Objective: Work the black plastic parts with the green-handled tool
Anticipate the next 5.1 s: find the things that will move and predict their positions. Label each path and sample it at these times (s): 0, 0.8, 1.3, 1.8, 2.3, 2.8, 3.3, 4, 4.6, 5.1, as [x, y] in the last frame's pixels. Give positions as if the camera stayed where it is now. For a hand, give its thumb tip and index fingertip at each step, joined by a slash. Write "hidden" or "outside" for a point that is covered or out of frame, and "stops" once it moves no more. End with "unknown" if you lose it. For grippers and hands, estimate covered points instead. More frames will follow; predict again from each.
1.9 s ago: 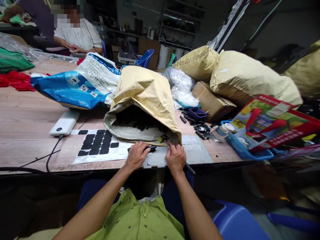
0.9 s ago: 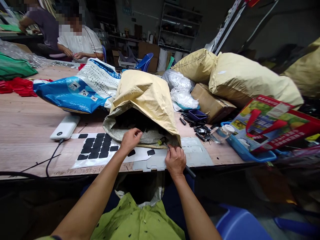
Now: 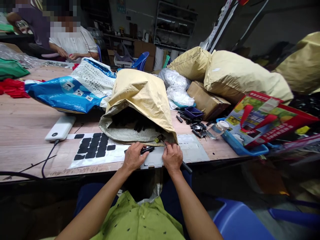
small mallet with yellow-green head: [170, 149] [162, 156] [160, 157] [170, 150] [170, 149] [169, 150] [170, 149] [170, 150] [169, 151] [162, 157]
black plastic part: [147, 150] [146, 150] [146, 149] [146, 151] [146, 151] [140, 183] hidden hidden hidden hidden
black plastic part: hidden hidden hidden hidden hidden hidden hidden [135, 128] [146, 150] [145, 150]
left hand: [147, 152]/[146, 149] [147, 152]/[147, 150] [147, 152]/[146, 150] [145, 153]/[145, 149] [146, 153]/[146, 149] [141, 186]/[141, 185] [150, 183]/[150, 185] [137, 130]/[135, 129] [147, 152]/[146, 149] [147, 151]/[147, 149]
right hand: [166, 148]/[166, 142] [162, 155]/[158, 147] [159, 156]/[155, 149] [167, 147]/[165, 142] [166, 148]/[166, 143] [166, 148]/[166, 143] [166, 148]/[166, 142] [166, 148]/[166, 142] [167, 148]/[164, 143] [162, 156]/[158, 149]

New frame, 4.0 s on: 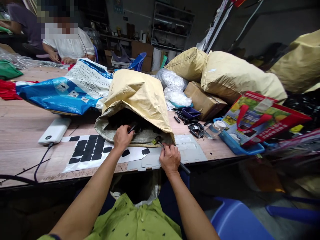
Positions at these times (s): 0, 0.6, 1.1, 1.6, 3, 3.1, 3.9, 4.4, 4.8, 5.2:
small mallet with yellow-green head: [167, 151] [167, 152] [159, 158] [158, 158] [167, 150] [167, 151] [167, 150] [167, 150] [167, 151] [162, 156]
black plastic part: [132, 129] [143, 152] [143, 151] [143, 152] [147, 163] [147, 182] hidden hidden hidden hidden
black plastic part: hidden hidden hidden hidden hidden hidden hidden [143, 141] [144, 151] [144, 151]
left hand: [134, 131]/[132, 130] [144, 153]/[144, 150] [144, 153]/[145, 151] [143, 154]/[144, 151] [145, 166]/[147, 164] [144, 182]/[146, 181] [137, 129]/[136, 129] [141, 143]/[140, 142] [144, 153]/[144, 150] [143, 154]/[144, 151]
right hand: [164, 149]/[163, 143] [164, 149]/[162, 144] [159, 157]/[155, 150] [158, 156]/[154, 149] [163, 148]/[163, 143] [163, 148]/[163, 143] [163, 148]/[163, 143] [163, 148]/[163, 143] [164, 148]/[163, 143] [161, 154]/[158, 147]

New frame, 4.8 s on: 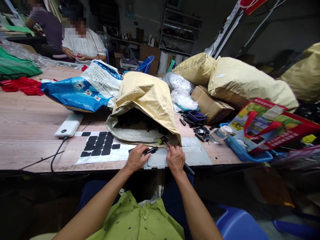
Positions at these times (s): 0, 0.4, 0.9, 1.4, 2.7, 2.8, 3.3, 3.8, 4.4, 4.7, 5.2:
small mallet with yellow-green head: [173, 152] [168, 157] [164, 160] [171, 153] [172, 151] [172, 151] [172, 150] [172, 151] [172, 151] [172, 151] [170, 154]
black plastic part: hidden hidden hidden hidden hidden hidden hidden hidden [148, 141] [150, 151] [150, 151]
left hand: [150, 153]/[150, 150] [149, 154]/[150, 150] [149, 154]/[150, 150] [148, 155]/[149, 150] [148, 147]/[146, 155] [150, 151]/[149, 157] [135, 184]/[137, 185] [151, 130]/[150, 131] [149, 143]/[147, 142] [151, 153]/[151, 150] [150, 153]/[150, 150]
right hand: [169, 149]/[168, 144] [167, 154]/[164, 148] [163, 159]/[159, 151] [169, 149]/[167, 144] [168, 148]/[168, 143] [169, 148]/[168, 143] [169, 148]/[169, 143] [169, 148]/[168, 143] [169, 148]/[169, 143] [169, 148]/[168, 143] [168, 152]/[165, 145]

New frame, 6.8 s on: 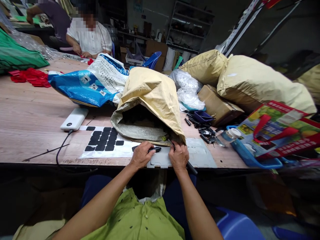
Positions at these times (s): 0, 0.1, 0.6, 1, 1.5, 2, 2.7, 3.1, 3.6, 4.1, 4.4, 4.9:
small mallet with yellow-green head: [177, 149] [176, 150] [176, 150] [176, 150] [176, 150] [176, 150] [176, 150] [176, 149] [177, 149] [172, 157] [171, 159] [171, 155]
black plastic part: [154, 149] [155, 150] [149, 180] hidden hidden hidden hidden hidden hidden hidden hidden hidden
black plastic part: hidden hidden hidden hidden hidden hidden hidden [149, 134] [155, 149] stops
left hand: [154, 150]/[155, 149] [154, 150]/[155, 149] [147, 181]/[149, 182] [138, 185]/[140, 182] [148, 128]/[147, 125] [147, 117]/[141, 113] [149, 133]/[145, 126] [151, 136]/[149, 135] [156, 150]/[155, 147] stops
right hand: [173, 146]/[173, 141] [173, 146]/[173, 141] [173, 146]/[173, 141] [173, 146]/[173, 141] [173, 146]/[173, 141] [173, 147]/[173, 141] [173, 146]/[173, 141] [173, 146]/[173, 141] [173, 146]/[173, 141] [173, 156]/[169, 148] [171, 157]/[167, 149] [171, 153]/[168, 146]

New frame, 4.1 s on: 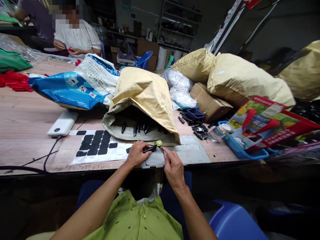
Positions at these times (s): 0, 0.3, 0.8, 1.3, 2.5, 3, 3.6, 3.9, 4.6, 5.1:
small mallet with yellow-green head: [167, 156] [166, 158] [166, 154] [172, 149] [172, 150] [172, 150] [172, 150] [170, 153] [162, 158] [173, 147]
black plastic part: [135, 130] [135, 130] [135, 130] [135, 130] [135, 130] [135, 128] [149, 149] stops
left hand: [150, 151]/[149, 149] [150, 151]/[149, 149] [149, 151]/[149, 149] [148, 151]/[148, 148] [144, 181]/[143, 181] [136, 131]/[133, 131] [149, 151]/[150, 148] [149, 152]/[149, 149] stops
right hand: [167, 155]/[163, 147] [166, 156]/[162, 148] [165, 152]/[162, 145] [169, 146]/[168, 141] [168, 147]/[168, 142] [169, 147]/[168, 141] [169, 147]/[168, 142] [169, 149]/[166, 143] [161, 157]/[157, 149] [169, 144]/[168, 139]

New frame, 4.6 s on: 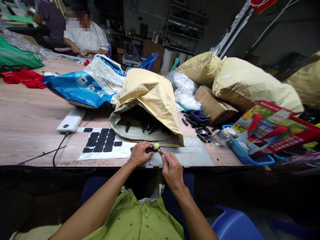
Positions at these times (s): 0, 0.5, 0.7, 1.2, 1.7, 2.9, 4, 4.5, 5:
small mallet with yellow-green head: [166, 159] [176, 149] [175, 148] [175, 149] [175, 149] [176, 149] [166, 157] [174, 150] [174, 151]
black plastic part: [127, 127] [127, 127] [127, 127] [127, 127] [127, 127] [152, 149] stops
left hand: [152, 151]/[153, 150] [150, 153]/[152, 149] [151, 153]/[151, 149] [155, 155]/[154, 153] [137, 183]/[137, 182] [152, 150]/[151, 147] stops
right hand: [165, 157]/[161, 149] [173, 145]/[171, 140] [171, 145]/[171, 140] [172, 145]/[171, 140] [171, 145]/[171, 140] [172, 145]/[171, 141] [166, 154]/[162, 147] [171, 146]/[170, 141] [171, 147]/[170, 141]

